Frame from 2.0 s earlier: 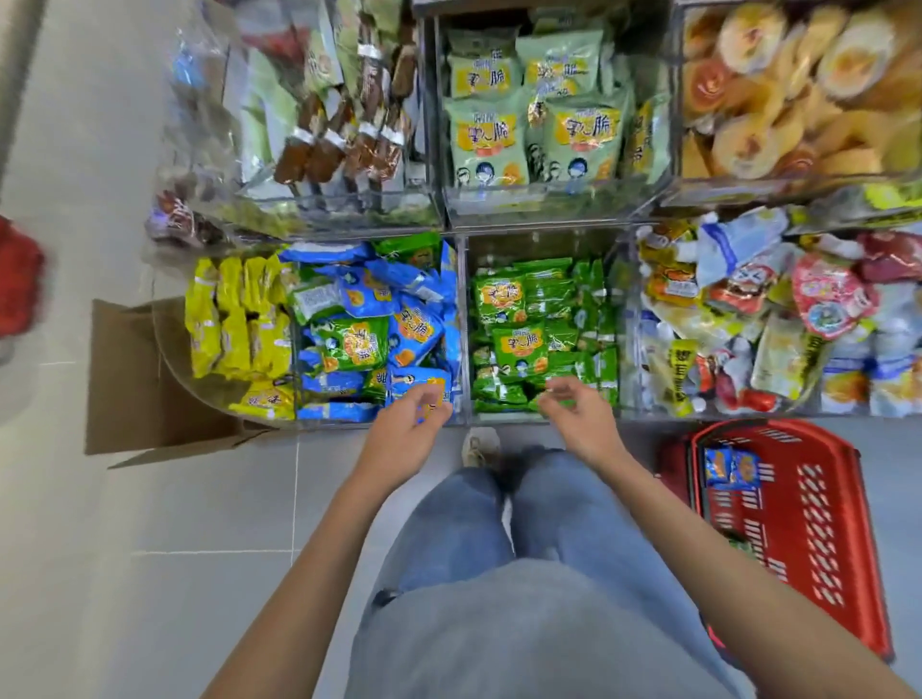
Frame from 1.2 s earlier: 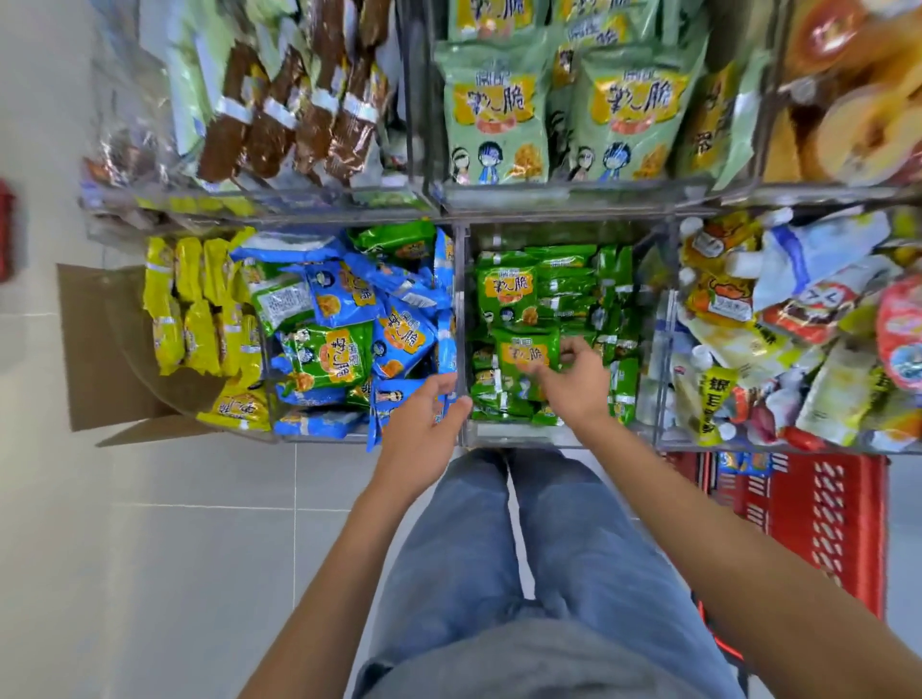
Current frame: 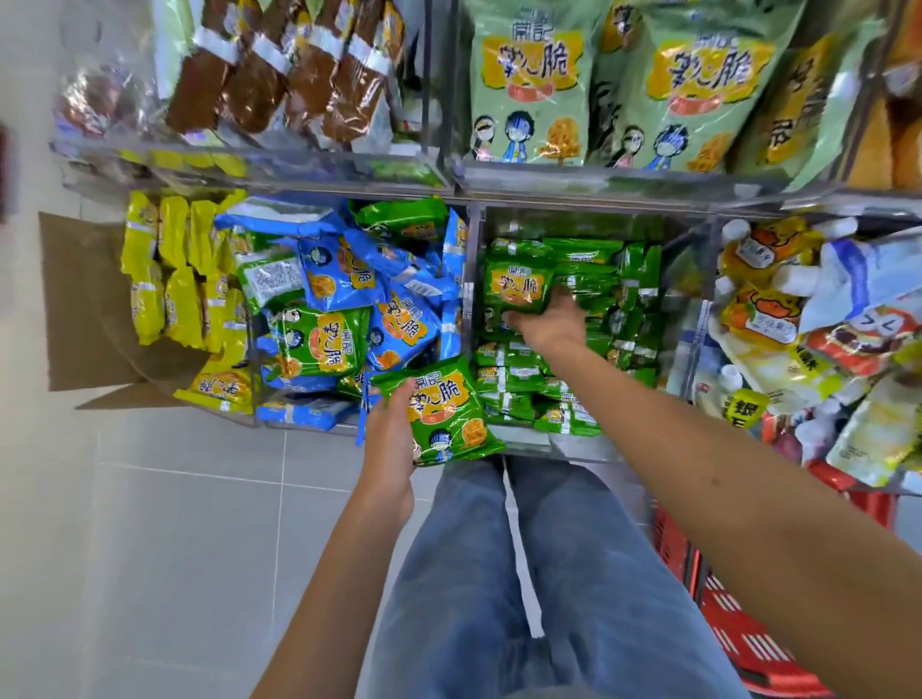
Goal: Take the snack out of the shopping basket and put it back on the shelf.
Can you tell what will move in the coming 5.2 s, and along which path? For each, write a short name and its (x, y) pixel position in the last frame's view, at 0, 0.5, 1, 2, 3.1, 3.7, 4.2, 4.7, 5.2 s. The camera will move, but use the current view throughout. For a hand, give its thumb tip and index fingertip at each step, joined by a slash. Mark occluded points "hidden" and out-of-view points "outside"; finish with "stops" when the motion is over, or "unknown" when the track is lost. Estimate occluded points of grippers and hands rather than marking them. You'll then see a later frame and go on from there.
green snack packet: (439, 414) (406, 391) hidden hidden hidden hidden hidden hidden hidden
green snack packet: (517, 284) (509, 348) (376, 410) (295, 422) hidden hidden hidden hidden hidden
blue snack packet: (403, 270) (403, 270) (403, 270) (399, 260) (260, 435) (232, 413) (236, 432) (379, 512) (654, 670)
blue snack packet: (281, 218) (281, 218) (281, 218) (281, 218) (281, 218) (272, 217) (281, 246) (585, 504) outside
left hand: (416, 383)/(426, 387) (380, 361)/(361, 364) (372, 391)/(369, 371) (280, 400)/(279, 386) (271, 419)/(309, 387) (228, 407)/(255, 387) (232, 431)/(262, 402) (387, 527)/(415, 490) outside/(661, 654)
right hand: (502, 310)/(538, 298) (512, 361)/(552, 319) (395, 411)/(368, 388) (411, 276)/(419, 261) (329, 430)/(268, 404) (283, 238)/(294, 191) (314, 277)/(312, 222) (595, 506)/(594, 487) outside

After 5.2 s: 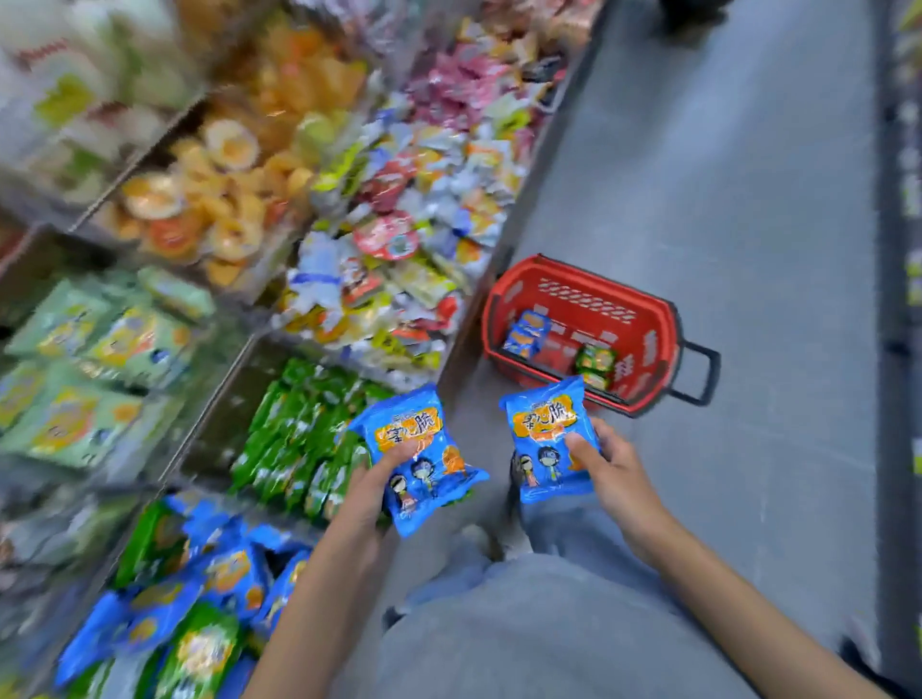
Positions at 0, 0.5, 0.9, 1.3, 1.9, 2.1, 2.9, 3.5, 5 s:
green snack packet: hidden hidden hidden hidden hidden hidden (510, 305) (503, 323) (602, 357)
blue snack packet: (415, 454) (567, 319) (569, 270) (545, 298) (522, 316) (520, 319) (530, 318) (527, 326) (519, 341)
blue snack packet: (550, 438) (659, 335) (635, 272) (568, 307) (535, 315) stops
left hand: (426, 454)/(430, 445) (576, 314)/(569, 324) (588, 263)/(565, 278) (553, 291)/(548, 302) (528, 308)/(522, 319) (526, 311)/(519, 321) (531, 284)/(520, 312) (512, 314)/(500, 319) (542, 325)/(543, 324)
right hand: (564, 436)/(554, 431) (664, 344)/(656, 336) (636, 280)/(636, 275) (570, 311)/(567, 308) (533, 323)/(543, 324) (535, 322)/(541, 329) (537, 308)/(531, 311) (533, 325)/(539, 325) (599, 354)/(603, 368)

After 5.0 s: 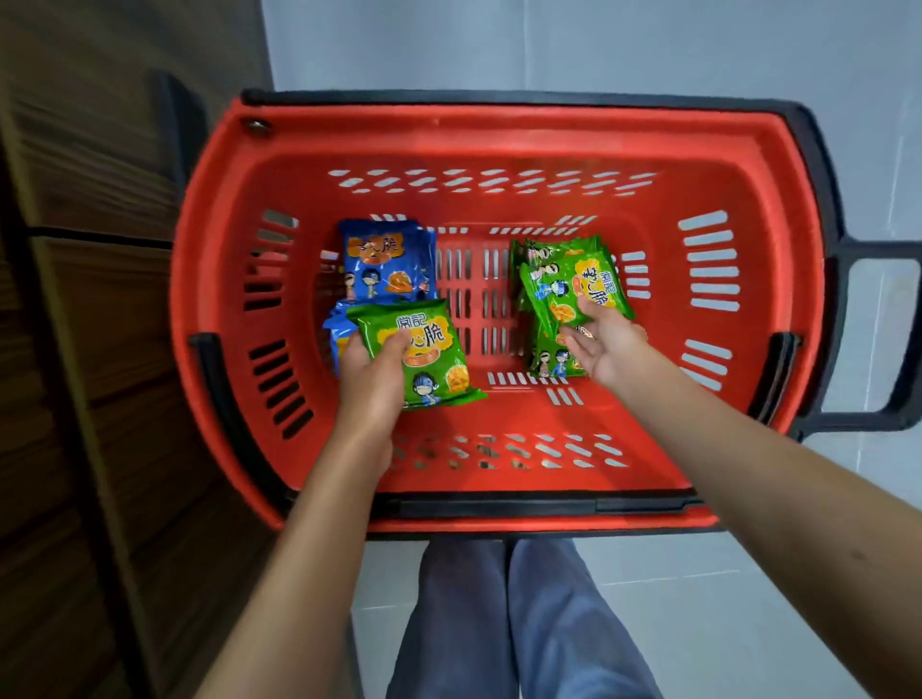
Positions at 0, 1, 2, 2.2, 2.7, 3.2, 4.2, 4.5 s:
green snack packet: (418, 353) (528, 382) (575, 347) (588, 362) (588, 362) (588, 362) hidden hidden
left hand: (401, 330)/(402, 318) (515, 373)/(491, 362) (526, 458)/(501, 465) (503, 455)/(477, 419) unknown
right hand: (571, 299)/(585, 314) (532, 374)/(540, 360) (607, 347)/(623, 333) (614, 376)/(634, 349) unknown

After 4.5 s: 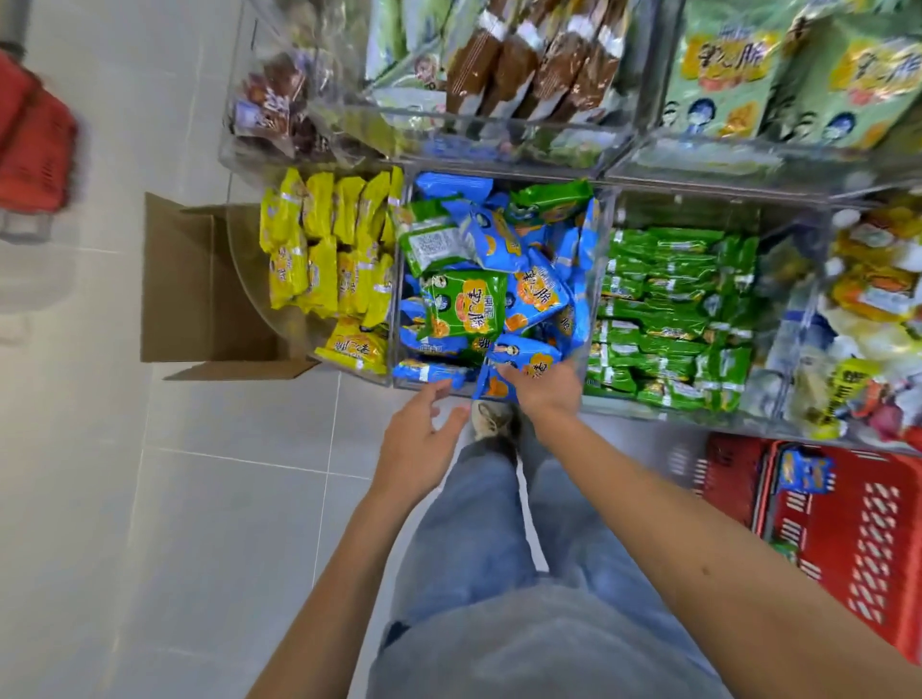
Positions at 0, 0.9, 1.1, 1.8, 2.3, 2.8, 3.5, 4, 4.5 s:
blue snack packet: (516, 368) (526, 372) (473, 360) (436, 343) (433, 337) hidden hidden hidden hidden
blue snack packet: (493, 238) (493, 238) (493, 238) (492, 240) (494, 313) (449, 349) (411, 372) (401, 337) (375, 321)
green snack packet: (464, 303) (464, 303) (464, 303) (464, 303) (464, 303) (464, 303) (465, 302) (484, 311) (438, 323)
left hand: (461, 401)/(450, 378) (499, 338)/(518, 338) (449, 340)/(456, 333) (407, 325)/(414, 323) (437, 296)/(457, 299) (443, 333)/(434, 326) (407, 357)/(401, 353) (413, 319)/(395, 313) (439, 302)/(428, 292)
right hand: (499, 361)/(550, 364) (519, 299)/(507, 318) (521, 263)/(505, 293) (497, 227)/(490, 261) (501, 302)/(504, 300) (501, 299)/(495, 304) (462, 309)/(491, 308) (483, 291)/(486, 283) (443, 294)/(437, 293)

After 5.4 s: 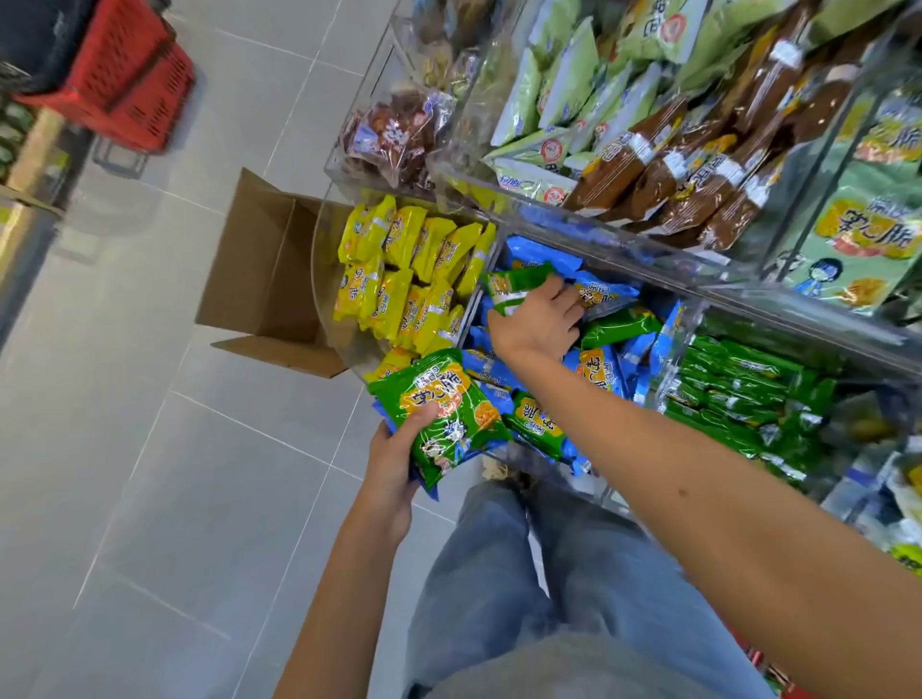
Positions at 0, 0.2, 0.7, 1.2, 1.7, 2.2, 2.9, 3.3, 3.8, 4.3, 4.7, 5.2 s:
blue snack packet: hidden hidden hidden hidden hidden hidden hidden hidden hidden hidden (815, 681) (808, 662)
green snack packet: (439, 412) (445, 403) (505, 440) (542, 526) outside outside outside (802, 670) (813, 674) (813, 698) outside outside
green snack packet: (519, 287) (534, 288) (679, 458) (665, 671) outside outside outside (725, 688) (722, 689) (734, 697) stops
left hand: (440, 410)/(436, 394) (447, 401)/(442, 384) (506, 440)/(503, 418) (555, 547)/(559, 501) outside outside outside outside/(795, 643) (832, 697)/(803, 663) outside/(810, 666) outside/(807, 665) (827, 684)/(808, 656)
right hand: (488, 307)/(553, 282) (524, 299)/(551, 279) (660, 460)/(674, 447) (648, 650)/(658, 649) outside outside outside (732, 695)/outside outside outside outside outside

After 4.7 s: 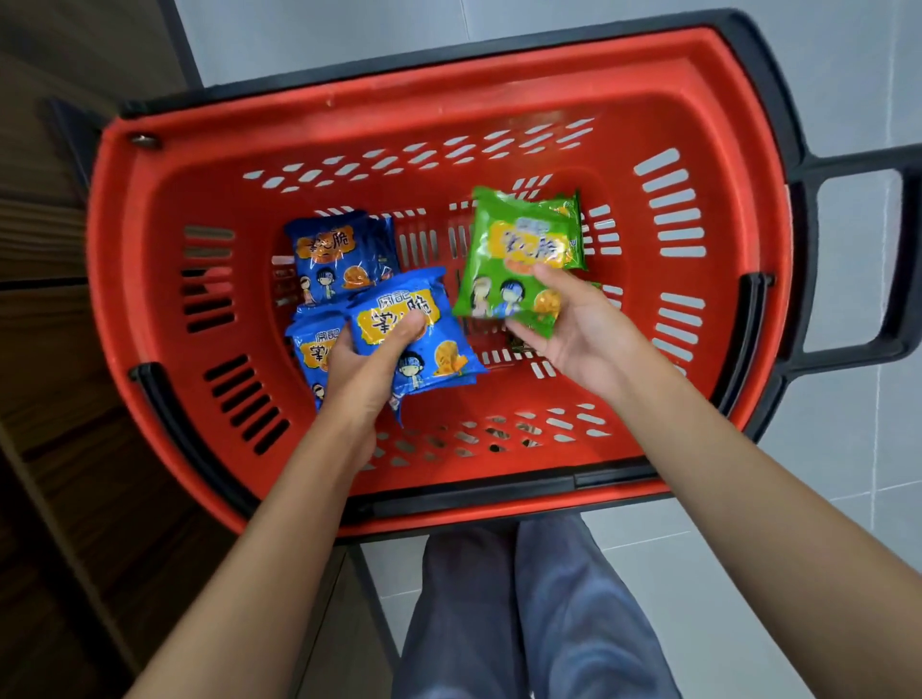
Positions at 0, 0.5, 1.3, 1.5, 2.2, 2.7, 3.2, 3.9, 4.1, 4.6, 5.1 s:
blue snack packet: hidden hidden (351, 388) (326, 394) (316, 393) (306, 396) (336, 363) stops
blue snack packet: (413, 331) (397, 318) (403, 333) (374, 291) (316, 267) (330, 262) stops
green snack packet: (516, 261) (544, 236) stops
left hand: (435, 309)/(405, 314) (403, 298)/(391, 305) (333, 334)/(344, 342) (303, 380)/(293, 374) (285, 383)/(275, 381) (274, 382)/(275, 374) (269, 436)/(173, 402) (224, 566)/(202, 496) unknown
right hand: (523, 267)/(511, 269) (541, 254)/(540, 261) (421, 328)/(430, 317) (387, 296)/(404, 290) (342, 268)/(365, 247) (307, 384)/(333, 350) (344, 360)/(374, 347) (369, 502)/(408, 416) unknown

